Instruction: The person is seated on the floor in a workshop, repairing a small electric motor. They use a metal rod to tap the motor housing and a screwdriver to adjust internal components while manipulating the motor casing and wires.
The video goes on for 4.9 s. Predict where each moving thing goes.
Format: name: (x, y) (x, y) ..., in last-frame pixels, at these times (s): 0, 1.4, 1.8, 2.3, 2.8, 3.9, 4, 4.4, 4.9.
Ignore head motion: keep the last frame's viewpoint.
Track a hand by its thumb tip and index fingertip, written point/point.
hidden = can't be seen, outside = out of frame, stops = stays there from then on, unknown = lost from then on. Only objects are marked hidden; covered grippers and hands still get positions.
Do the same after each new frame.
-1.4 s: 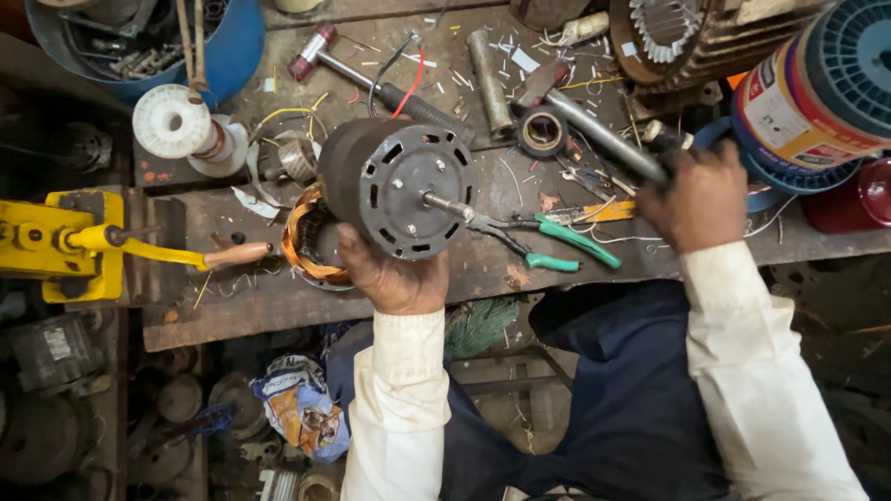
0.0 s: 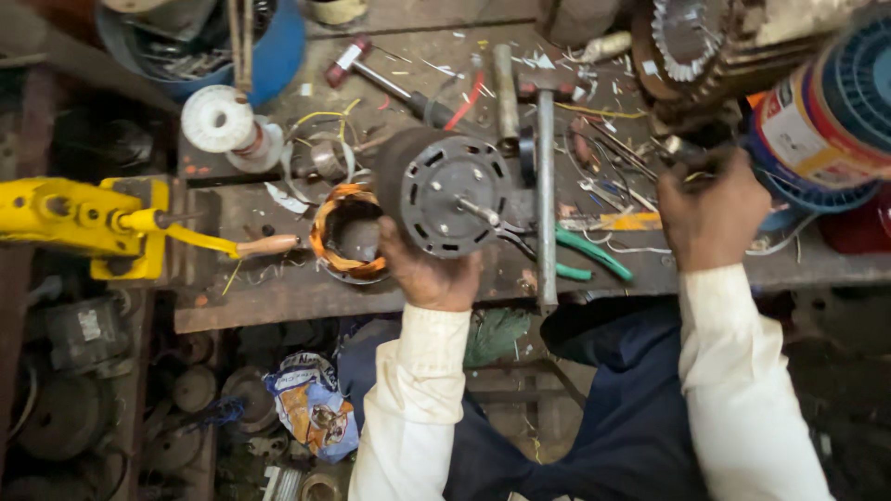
small black electric motor: (443, 192) (546, 229) (555, 229) (538, 216) (548, 236) (533, 241) (535, 239) (537, 242) (553, 244)
long thin motor bolt: hidden (577, 262) (602, 245) (608, 227) (630, 264) (638, 316) (645, 311) (670, 268) (647, 265)
left hand: (381, 224)/(421, 170) (477, 246)/(532, 181) (504, 255)/(519, 166) (503, 245)/(499, 166) (501, 251)/(515, 178) (522, 293)/(470, 193) (527, 293)/(469, 192) (537, 301)/(470, 200) (556, 313)/(484, 210)
right hand: (680, 165)/(701, 163) (632, 334)/(689, 343) (643, 287)/(694, 295) (538, 315)/(640, 168) (527, 296)/(618, 213) (631, 320)/(671, 314) (644, 321)/(677, 313) (703, 283)/(701, 272) (636, 271)/(656, 214)

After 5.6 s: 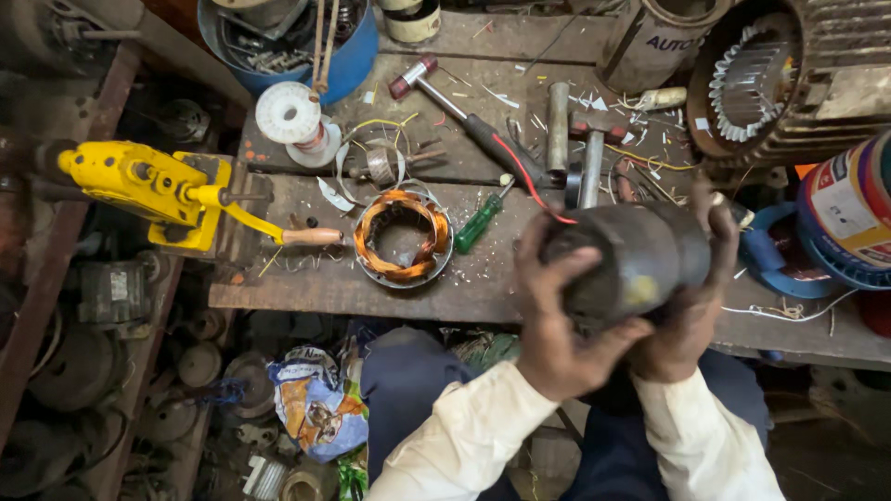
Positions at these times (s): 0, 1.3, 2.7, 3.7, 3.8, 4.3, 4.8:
small black electric motor: (626, 262) (665, 298) (649, 303) (644, 319) (639, 318) stops
left hand: (655, 332)/(582, 257) (707, 360)/(644, 249) (702, 370)/(655, 255) (670, 371)/(683, 269) (661, 377)/(680, 273) (655, 377)/(657, 273) (662, 378)/(646, 267)
right hand: (703, 299)/(723, 211) (738, 258)/(684, 224) (691, 264)/(647, 236) (672, 254)/(626, 240) (667, 256)/(634, 248) (662, 258)/(612, 247) (668, 256)/(613, 241)

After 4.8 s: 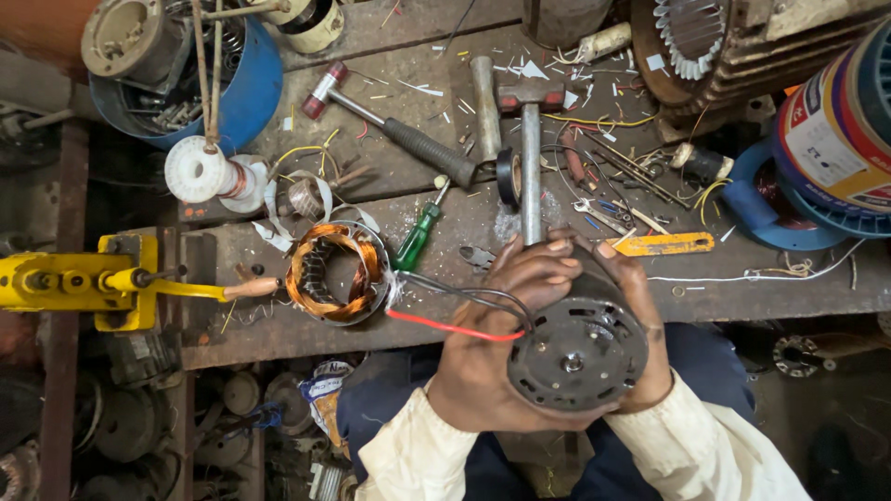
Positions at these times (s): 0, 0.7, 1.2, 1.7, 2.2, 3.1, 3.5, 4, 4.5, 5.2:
small black electric motor: (574, 334) (578, 310) (572, 333) (536, 288) (511, 270) (497, 292) (494, 280) (522, 270) (525, 277) (490, 293)
left hand: (603, 412)/(559, 294) (465, 266)/(525, 215) (527, 330)/(507, 247) (483, 263)/(492, 221) (434, 245)/(482, 213) (424, 268)/(464, 224) (426, 253)/(459, 219) (504, 316)/(472, 213) (523, 326)/(487, 214) (402, 298)/(468, 260)
right hand: (618, 250)/(557, 240) (623, 233)/(564, 225) (590, 252)/(546, 249) (558, 237)/(527, 207) (485, 296)/(524, 208) (478, 359)/(484, 279) (479, 353)/(493, 247) (565, 274)/(537, 199) (551, 298)/(540, 207) (560, 289)/(563, 275)

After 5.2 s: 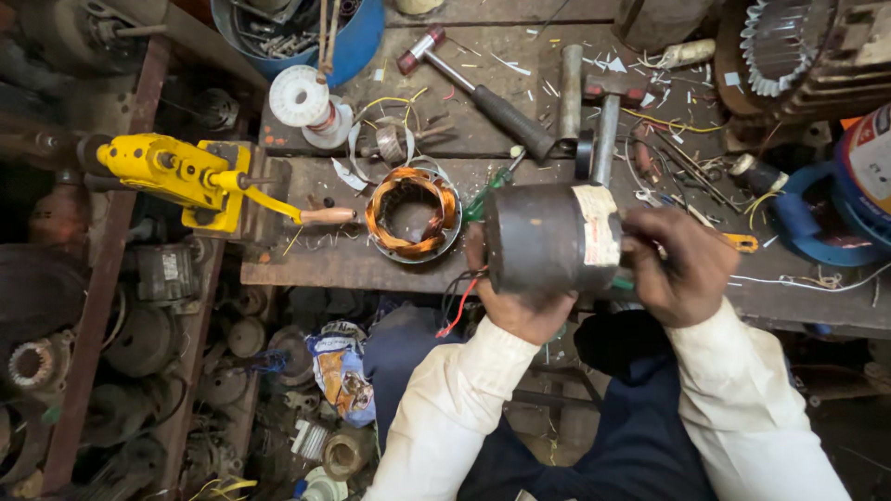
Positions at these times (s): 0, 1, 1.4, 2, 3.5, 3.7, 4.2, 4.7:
small black electric motor: (551, 239) (556, 232) (534, 219) (523, 197) (494, 198) (482, 212) (491, 227) (491, 222)
long thin motor bolt: hidden hidden hidden hidden (703, 129) (661, 192) (616, 239) (610, 229)
left hand: (468, 233)/(537, 206) (471, 221)/(544, 196) (467, 235)/(507, 183) (565, 231)/(475, 158) (423, 216)/(483, 171) (426, 218)/(514, 165) (462, 214)/(539, 182) (444, 212)/(521, 178)
right hand: (627, 234)/(634, 220) (649, 227)/(627, 241) (630, 214)/(639, 187) (571, 218)/(590, 207) (714, 149)/(725, 144) (725, 197)/(711, 195) (701, 221)/(687, 224) (681, 212)/(665, 214)

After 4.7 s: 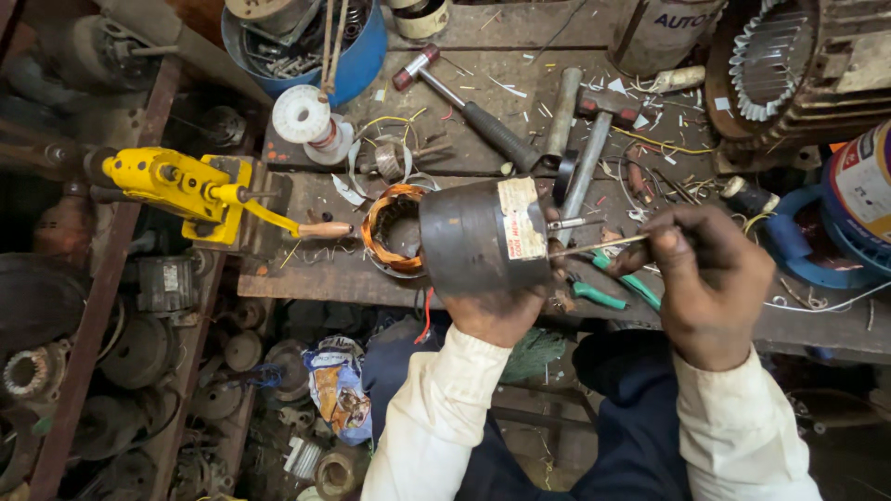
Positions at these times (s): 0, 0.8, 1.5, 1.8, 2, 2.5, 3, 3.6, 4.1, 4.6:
small black electric motor: (486, 237) (511, 230) (533, 229) (538, 224) (538, 222) (545, 219) (564, 230) (573, 239) (582, 245) (604, 254)
left hand: (441, 226)/(516, 194) (440, 231)/(496, 200) (458, 216)/(513, 197) (468, 208)/(520, 194) (469, 215)/(523, 188) (502, 229)/(530, 190) (535, 228)/(554, 196) (560, 246)/(546, 195) (583, 275)/(544, 210) (558, 229)/(601, 210)
right hand: (669, 229)/(655, 231) (656, 234)/(645, 232) (638, 241)/(622, 264) (633, 247)/(619, 283) (625, 230)/(603, 249) (623, 235)/(628, 211) (646, 232)/(606, 204) (618, 264)/(648, 233) (659, 271)/(666, 287) (615, 314)/(627, 172)

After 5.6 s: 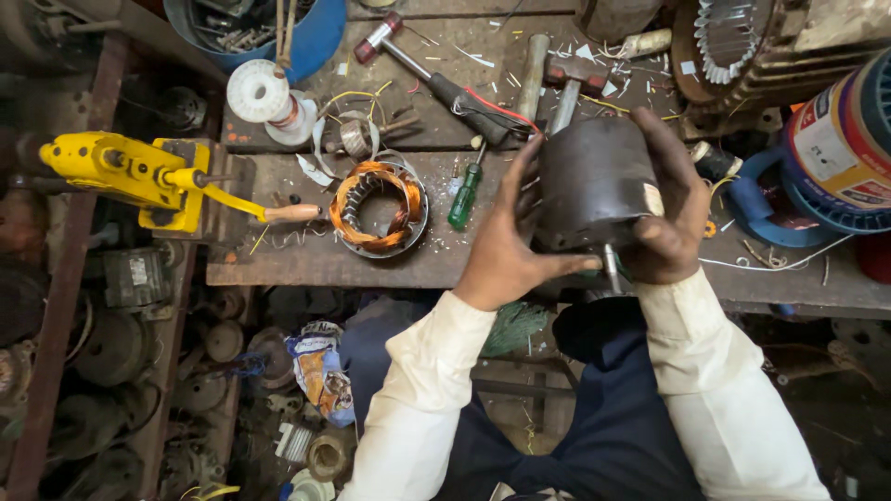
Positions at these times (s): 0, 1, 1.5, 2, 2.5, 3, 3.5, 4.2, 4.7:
small black electric motor: (596, 188) (541, 229) (511, 206) (500, 216) (493, 205) (448, 180) (451, 191) (468, 211) (500, 216)
steel-handled hammer: (567, 103) (567, 103) (567, 103) (567, 103) (567, 103) (567, 103) (563, 157) (580, 130) (580, 130)
left hand: (598, 272)/(539, 138) (518, 291)/(513, 163) (485, 221)/(477, 190) (503, 237)/(463, 186) (476, 231)/(457, 177) (443, 214)/(406, 163) (447, 222)/(404, 168) (497, 237)/(435, 175) (484, 251)/(463, 185)
right hand: (644, 228)/(642, 116) (563, 289)/(584, 171) (498, 259)/(575, 185) (480, 264)/(535, 231) (513, 266)/(506, 229) (507, 269)/(549, 217) (487, 281)/(502, 229) (689, 189)/(696, 179) (746, 168)/(753, 169)

